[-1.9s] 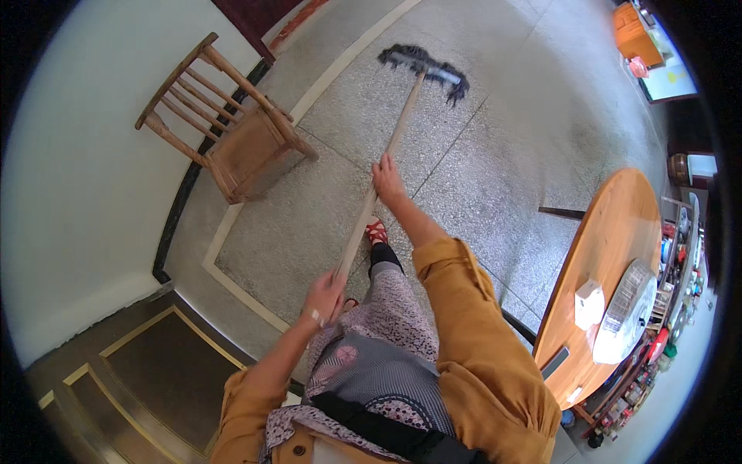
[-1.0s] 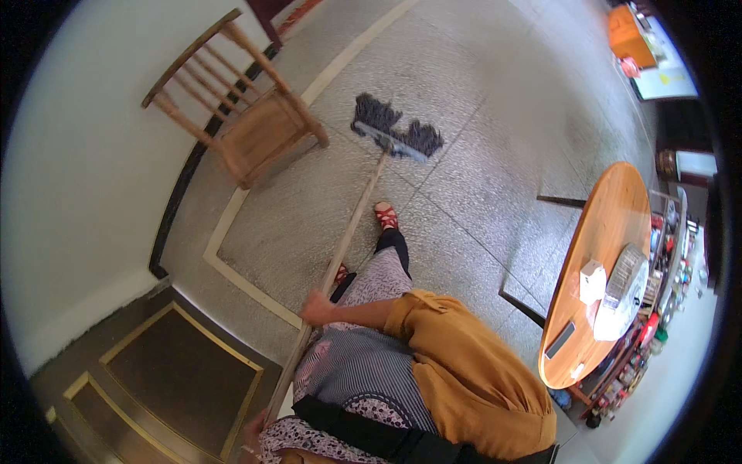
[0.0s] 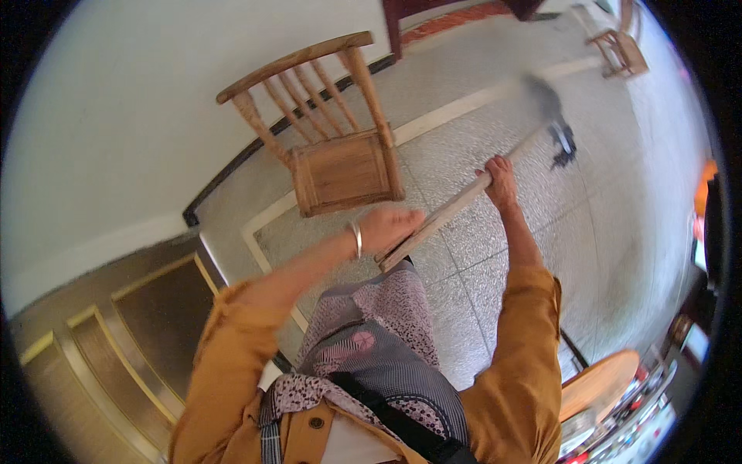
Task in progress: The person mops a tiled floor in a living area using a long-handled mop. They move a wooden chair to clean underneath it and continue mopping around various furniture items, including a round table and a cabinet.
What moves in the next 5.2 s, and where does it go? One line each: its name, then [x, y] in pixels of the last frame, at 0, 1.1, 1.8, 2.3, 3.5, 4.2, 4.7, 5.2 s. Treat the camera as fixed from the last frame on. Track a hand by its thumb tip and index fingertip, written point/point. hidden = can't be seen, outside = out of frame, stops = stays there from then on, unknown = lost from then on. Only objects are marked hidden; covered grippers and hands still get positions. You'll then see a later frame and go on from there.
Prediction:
long-handled mop: [552, 119] [534, 108] [497, 246] [513, 259] [471, 293] [440, 379] [442, 337] [370, 342]
wooden slat-back chair: [330, 142] [336, 221] [309, 357] [346, 418] [380, 425] [369, 430] stops
left hand: [416, 217]/[410, 222] [281, 261]/[280, 249] [313, 410]/[309, 403] [347, 450]/[342, 451] [367, 455]/[361, 451] [334, 432]/[325, 424] [366, 427]/[358, 417] outside
right hand: [480, 174]/[487, 170] [458, 218]/[465, 213] [439, 271]/[444, 271] [446, 270]/[449, 266] [472, 301]/[470, 303] [385, 387]/[376, 386] [428, 326]/[422, 326] [383, 395]/[378, 393]

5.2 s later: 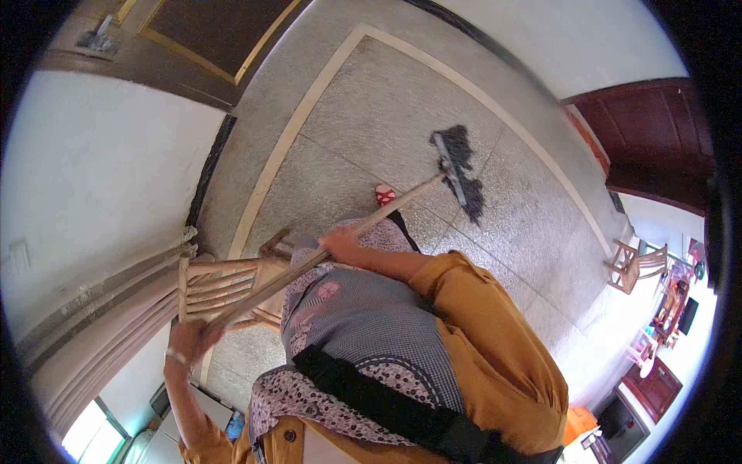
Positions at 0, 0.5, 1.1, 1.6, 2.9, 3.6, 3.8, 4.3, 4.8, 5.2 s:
long-handled mop: [452, 172] [292, 163] [294, 55] [274, 15] outside outside outside outside outside outside
left hand: [223, 335]/[211, 335] [238, 438]/[241, 446] [258, 316]/[258, 321] [233, 201]/[227, 198] [140, 161]/[138, 164] [159, 157]/[159, 154] [143, 197]/[142, 193] [169, 69]/[166, 70] outside outside
right hand: [328, 252]/[325, 246] [266, 323]/[258, 318] [285, 198]/[281, 195] [284, 111]/[280, 105] [228, 101]/[226, 97] [245, 91]/[246, 91] [220, 116]/[221, 116] [258, 31]/[255, 28] [276, 1]/outside [387, 38]/[387, 34]

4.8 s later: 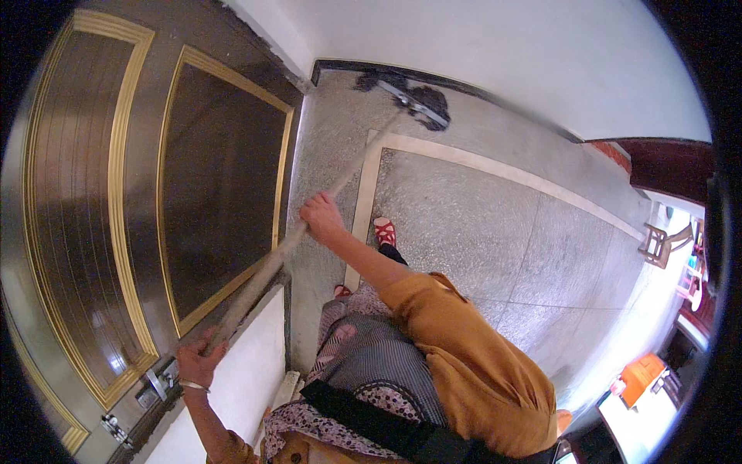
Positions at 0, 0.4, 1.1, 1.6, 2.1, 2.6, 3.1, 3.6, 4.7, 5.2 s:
long-handled mop: [409, 102] [532, 165] [413, 196] [347, 201] [523, 182] [588, 230] [517, 257] [397, 295] [599, 310] [527, 345]
left hand: [224, 345]/[212, 331] [362, 285]/[357, 263] [239, 398]/[227, 386] [214, 430]/[209, 426] [298, 356]/[280, 341] [470, 299]/[468, 278] [309, 399]/[298, 391] outside [513, 390]/[505, 378] outside
right hand: [311, 223]/[304, 216] [447, 214]/[448, 212] [312, 297]/[312, 293] [265, 335]/[264, 331] [395, 252]/[396, 248] [517, 250]/[522, 236] [396, 306]/[398, 302] [310, 402]/[308, 398] [543, 313]/[545, 308] [427, 386]/[428, 383]

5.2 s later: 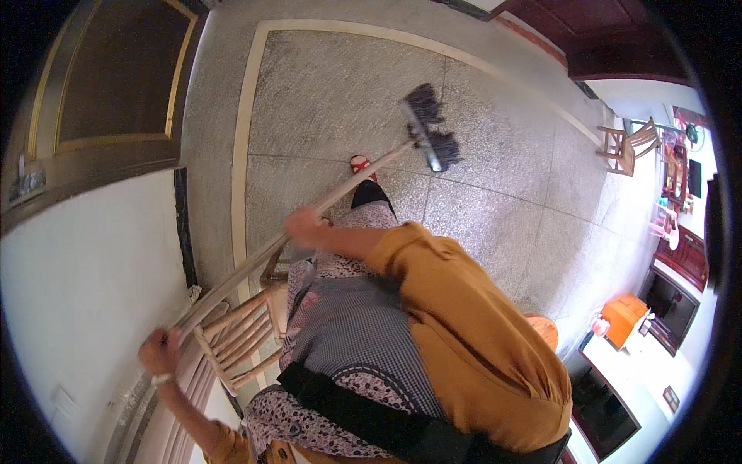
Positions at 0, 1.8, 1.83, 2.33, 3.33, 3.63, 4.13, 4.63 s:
long-handled mop: [424, 133] [572, 162] [570, 159] [463, 43] [574, 46] [603, 81] [587, 72] [556, 53]
left hand: [178, 332]/[166, 341] [452, 209]/[437, 188] [441, 202]/[426, 181] [195, 241]/[172, 224] [521, 12]/outside [547, 56]/[541, 41] outside outside
right hand: [298, 233]/[299, 230] [479, 167]/[483, 159] [472, 163]/[477, 155] [316, 120]/[313, 113] [487, 43]/[491, 40] [539, 76]/[541, 70] [494, 47]/[494, 48] [446, 20]/[445, 17]

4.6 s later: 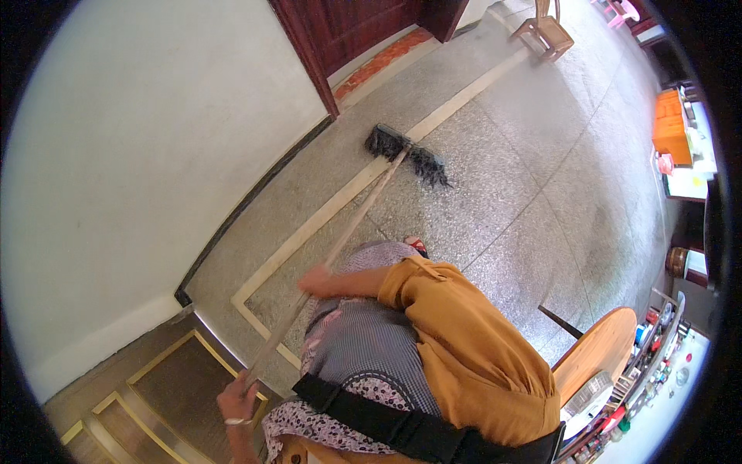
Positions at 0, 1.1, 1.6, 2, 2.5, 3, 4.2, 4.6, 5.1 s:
long-handled mop: [407, 153] [387, 150] [469, 63] [505, 39] [469, 97] [372, 190] [587, 152] [554, 215] [507, 287]
left hand: [256, 386]/[243, 373] [241, 410]/[230, 397] [347, 232]/[329, 215] [449, 144]/[435, 129] [358, 318]/[340, 292] outside [501, 258]/[507, 232] [362, 347]/[374, 316] [259, 411]/[247, 386]
right hand: [315, 292]/[311, 289] [297, 309]/[294, 306] [389, 157]/[385, 154] [455, 98]/[453, 92] [402, 195]/[402, 187] [313, 338]/[310, 332] [519, 181]/[518, 179] [443, 246]/[445, 240] [376, 318]/[378, 313]

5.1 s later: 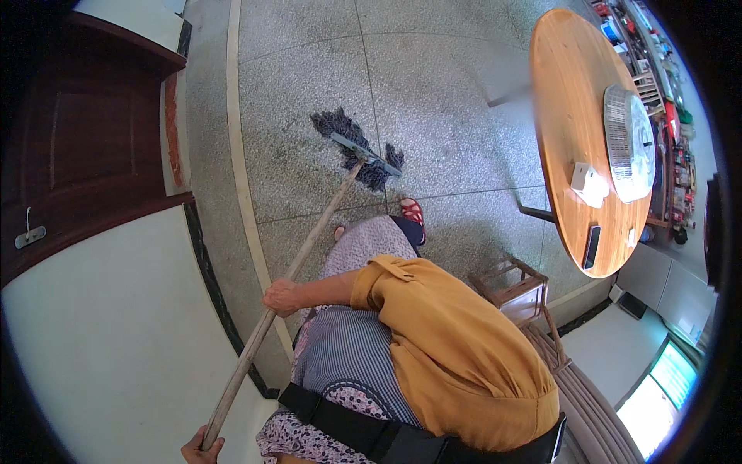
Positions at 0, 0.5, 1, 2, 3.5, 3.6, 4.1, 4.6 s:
long-handled mop: [363, 155] [455, 67] [506, 35] [486, 161] [374, 33] [351, 22] outside outside
left hand: [219, 441]/[205, 429] [312, 314]/[289, 298] [434, 201]/[421, 200] [223, 319]/[210, 304] [74, 151]/[82, 143] [70, 161]/[75, 162] [213, 43]/[208, 46] outside
right hand: [283, 308]/[282, 303] [371, 174]/[370, 169] [441, 123]/[440, 108] [360, 216]/[356, 209] [218, 108]/[218, 111] [200, 109]/[200, 112] [310, 17]/[309, 17] outside

